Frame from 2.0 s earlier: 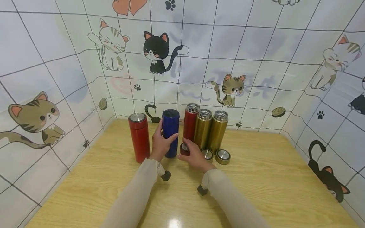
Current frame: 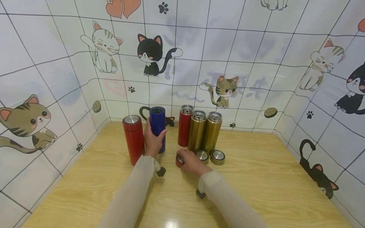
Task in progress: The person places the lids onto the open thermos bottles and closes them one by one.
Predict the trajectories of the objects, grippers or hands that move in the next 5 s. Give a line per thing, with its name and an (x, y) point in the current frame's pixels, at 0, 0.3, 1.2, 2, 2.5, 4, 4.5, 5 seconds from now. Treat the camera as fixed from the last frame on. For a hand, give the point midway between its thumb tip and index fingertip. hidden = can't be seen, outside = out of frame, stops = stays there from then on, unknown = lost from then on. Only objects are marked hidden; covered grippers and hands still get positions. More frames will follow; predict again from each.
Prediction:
red lid with steel top: (180, 160) (181, 161) (182, 154) (186, 148) (186, 147) (189, 145) (188, 145) (191, 142)
left hand: (159, 123) (158, 122) (159, 122) (169, 126) (175, 128) (185, 126) stops
right hand: (181, 161) (182, 161) (182, 154) (185, 147) (185, 145) (187, 142) (187, 143) (190, 139)

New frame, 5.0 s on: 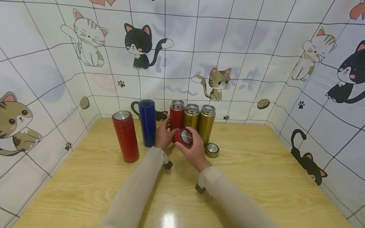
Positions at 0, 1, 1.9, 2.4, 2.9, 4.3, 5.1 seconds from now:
red lid with steel top: (184, 137) (186, 131) (188, 127) (190, 123) (189, 122) (185, 117) (184, 121)
red thermos bottle: (176, 120) (175, 126) (175, 129) (178, 132) (178, 135) (182, 140) (182, 143)
left hand: (177, 122) (175, 126) (175, 130) (178, 133) (180, 135) (182, 139) (182, 141)
right hand: (183, 135) (185, 128) (188, 124) (190, 121) (188, 119) (183, 114) (180, 118)

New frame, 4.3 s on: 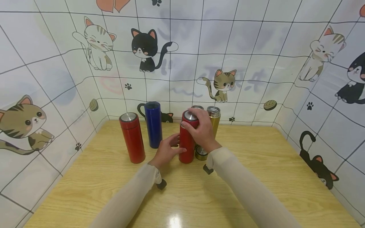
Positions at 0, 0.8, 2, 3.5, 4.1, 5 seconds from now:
left hand: (187, 140) (187, 142) (193, 129) stops

